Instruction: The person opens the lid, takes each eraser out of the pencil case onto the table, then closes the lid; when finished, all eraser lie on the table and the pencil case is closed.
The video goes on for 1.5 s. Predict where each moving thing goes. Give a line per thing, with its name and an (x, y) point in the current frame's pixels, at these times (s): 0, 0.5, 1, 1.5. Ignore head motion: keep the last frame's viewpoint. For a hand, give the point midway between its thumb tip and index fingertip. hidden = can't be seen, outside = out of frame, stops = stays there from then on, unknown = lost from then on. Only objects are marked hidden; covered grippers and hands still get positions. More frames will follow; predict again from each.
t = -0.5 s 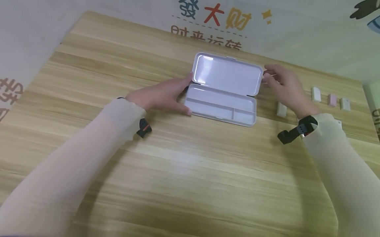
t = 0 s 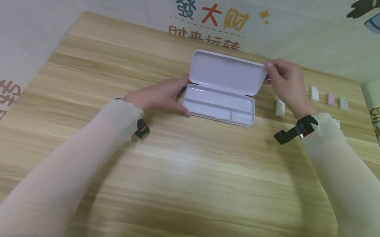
white plastic pencil case: (223, 92) (219, 103) stops
right hand: (254, 70) (244, 97) (234, 113) (235, 110)

